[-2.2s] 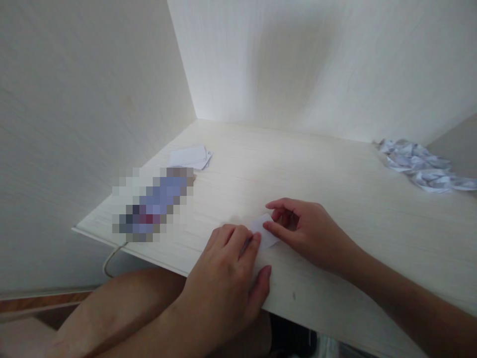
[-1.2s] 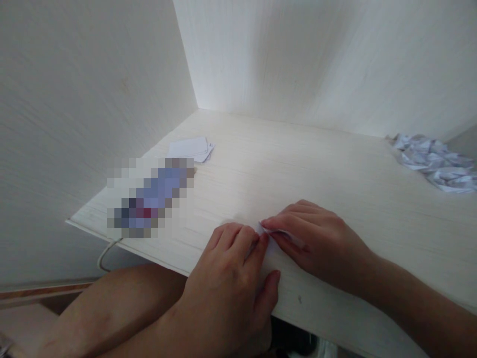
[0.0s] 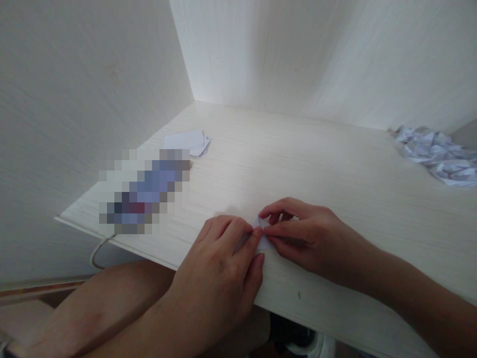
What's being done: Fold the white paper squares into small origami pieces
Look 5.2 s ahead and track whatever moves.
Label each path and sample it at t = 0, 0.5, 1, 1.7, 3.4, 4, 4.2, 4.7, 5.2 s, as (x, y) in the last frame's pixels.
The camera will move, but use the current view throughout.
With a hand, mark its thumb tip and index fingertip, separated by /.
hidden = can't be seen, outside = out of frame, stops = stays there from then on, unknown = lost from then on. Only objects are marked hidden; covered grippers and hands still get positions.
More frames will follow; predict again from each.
left hand: (260, 252)/(265, 239) (259, 252)/(265, 235) (259, 251)/(265, 236) (258, 251)/(266, 235) (260, 257)/(265, 243) (259, 259)/(264, 248) (261, 259)/(265, 245) (261, 262)/(266, 241) (263, 264)/(266, 245)
right hand: (274, 233)/(261, 239) (268, 229)/(260, 234) (268, 229)/(258, 233) (268, 226)/(257, 230) (270, 234)/(266, 243) (273, 240)/(266, 242) (277, 228)/(273, 235) (274, 232)/(269, 235) (274, 232)/(266, 231)

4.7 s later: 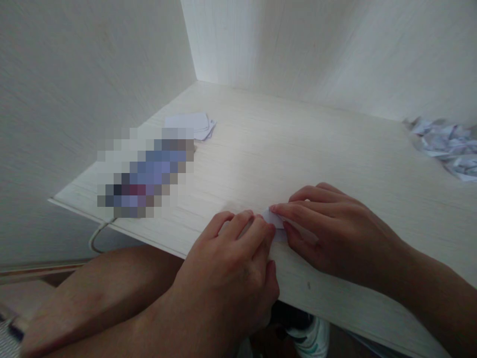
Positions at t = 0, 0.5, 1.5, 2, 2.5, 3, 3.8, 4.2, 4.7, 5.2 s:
folded white paper: (273, 220) (273, 218) (275, 219) (274, 220) (278, 220) (281, 226) (282, 245) (284, 241) (272, 230) (275, 169)
left hand: (271, 252)/(275, 231) (272, 253)/(275, 234) (269, 264)/(272, 244) (267, 263)/(277, 235) (269, 264)/(276, 238) (275, 262)/(274, 234) (285, 268)/(272, 237) (278, 228)/(262, 225) (293, 211)/(285, 200) (274, 184)/(254, 160)
right hand: (286, 221)/(279, 225) (285, 222)/(275, 220) (286, 219)/(277, 211) (285, 222)/(276, 216) (291, 224)/(272, 215) (291, 232)/(276, 226) (306, 263)/(281, 231) (300, 289)/(288, 242) (301, 295)/(290, 244) (307, 201)/(319, 161)

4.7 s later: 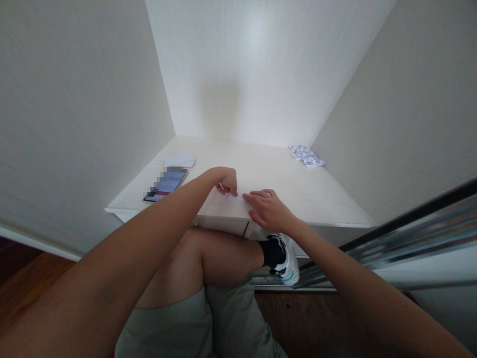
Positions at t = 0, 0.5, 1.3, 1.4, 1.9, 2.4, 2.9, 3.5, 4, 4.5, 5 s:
folded white paper: (236, 198) (229, 166) (216, 168) (216, 169) (217, 169) (219, 169) (219, 169) (219, 171) (219, 173) (216, 173) (215, 176)
left hand: (244, 188)/(240, 187) (229, 168)/(222, 165) (221, 170)/(216, 172) (220, 171)/(214, 171) (221, 173)/(219, 176) (220, 174)/(212, 163) (220, 170)/(215, 167) (217, 171)/(219, 169) (217, 167)/(219, 170) (218, 173)/(210, 162) (217, 173)/(210, 167)
right hand: (250, 212)/(243, 198) (240, 172)/(242, 162) (223, 173)/(216, 163) (222, 173)/(214, 166) (218, 171)/(218, 166) (217, 171)/(218, 173) (216, 172)/(219, 173) (218, 171)/(219, 169) (219, 171)/(216, 169) (216, 172)/(218, 165) (215, 178)/(215, 175)

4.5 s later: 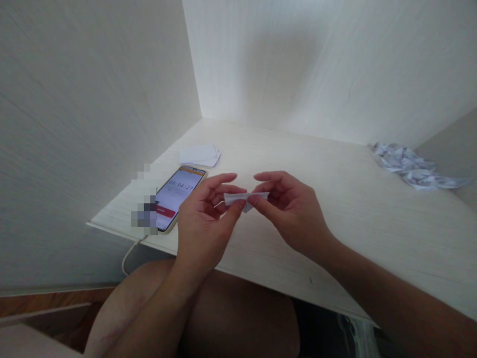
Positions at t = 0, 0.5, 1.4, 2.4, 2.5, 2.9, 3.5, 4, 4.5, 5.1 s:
folded white paper: (246, 200) (244, 201) (244, 199) (244, 190) (245, 190) (246, 196) stops
left hand: (249, 199)/(237, 176) (249, 199)/(236, 181) (242, 201)/(227, 178) (233, 187)/(212, 180) (234, 187)/(214, 183) (247, 200)/(246, 191) (243, 201)/(251, 191) (246, 202)/(242, 188) (250, 205)/(246, 190) (248, 202)/(246, 191)
right hand: (247, 198)/(253, 182) (244, 206)/(245, 196) (251, 198)/(245, 182) (259, 188)/(257, 186) (259, 187)/(258, 184) (257, 192)/(255, 192) (251, 198)/(243, 190) (251, 201)/(243, 190) (249, 204)/(245, 193) (247, 200)/(241, 191)

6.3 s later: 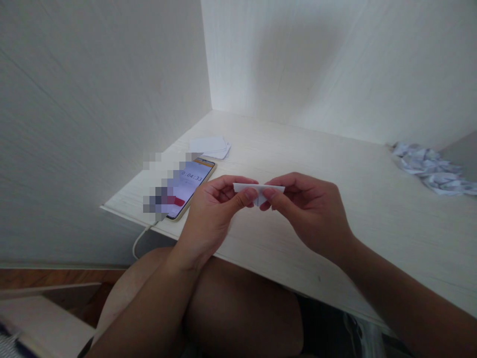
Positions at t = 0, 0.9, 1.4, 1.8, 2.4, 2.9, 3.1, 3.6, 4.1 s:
folded white paper: (259, 193) (262, 195) (261, 196) (262, 198) (261, 204) (267, 191) (265, 194) (255, 202) (243, 191)
left hand: (265, 190)/(256, 182) (265, 190)/(261, 191) (265, 192)/(262, 193) (267, 197)/(264, 192) (257, 193)/(254, 197) (263, 184)/(256, 186) (266, 185)/(262, 192) (259, 193)/(253, 205) (244, 176)/(237, 191)
right hand: (258, 192)/(261, 193) (260, 193)/(261, 193) (259, 194)/(260, 197) (262, 196)/(260, 199) (261, 195)/(264, 202) (264, 186)/(271, 191) (264, 188)/(267, 194) (258, 202)/(260, 212) (283, 167)/(285, 178)

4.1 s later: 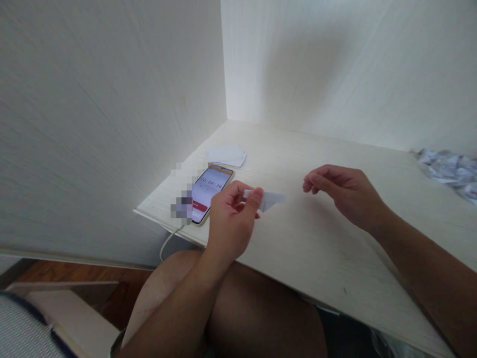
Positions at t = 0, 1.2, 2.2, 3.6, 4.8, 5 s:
folded white paper: (268, 200) (281, 211) (303, 212) (280, 199) (293, 207) (293, 208)
left hand: (270, 186)/(261, 200) (291, 203)/(278, 211) (301, 211)/(299, 199) (282, 193)/(272, 182) (295, 201)/(292, 197) (298, 203)/(293, 198)
right hand: (306, 176)/(306, 187) (286, 209)/(290, 222) (303, 206)/(308, 215) (289, 219)/(281, 205) (295, 196)/(291, 193) (292, 198)/(288, 195)

